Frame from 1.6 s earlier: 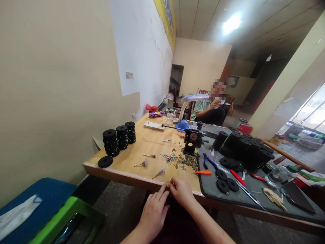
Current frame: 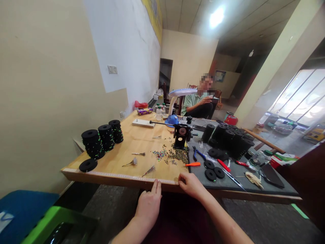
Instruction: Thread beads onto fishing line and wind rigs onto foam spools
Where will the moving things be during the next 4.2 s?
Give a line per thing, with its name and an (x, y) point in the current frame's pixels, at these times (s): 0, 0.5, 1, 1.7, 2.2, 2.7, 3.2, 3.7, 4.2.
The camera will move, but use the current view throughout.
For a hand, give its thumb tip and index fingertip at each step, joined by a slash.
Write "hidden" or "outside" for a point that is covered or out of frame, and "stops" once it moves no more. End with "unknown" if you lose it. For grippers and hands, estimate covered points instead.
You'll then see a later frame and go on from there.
fishing line with small beads: (176, 182) (177, 182) (182, 187) (186, 190) (187, 190) (187, 189) (188, 189) (187, 186) (191, 186)
left hand: (155, 195)/(161, 182) (172, 188)/(174, 180) (183, 187)/(179, 192) (184, 188)/(181, 193) (186, 188)/(184, 194) (186, 188)/(183, 193) (189, 187)/(184, 193) (188, 185)/(184, 190) (193, 186)/(187, 190)
right hand: (182, 182)/(179, 184) (181, 183)/(178, 185) (190, 188)/(185, 190) (191, 195)/(191, 197) (195, 193)/(189, 191) (188, 193)/(185, 194) (188, 193)/(185, 194) (192, 193)/(190, 198) (195, 194)/(190, 191)

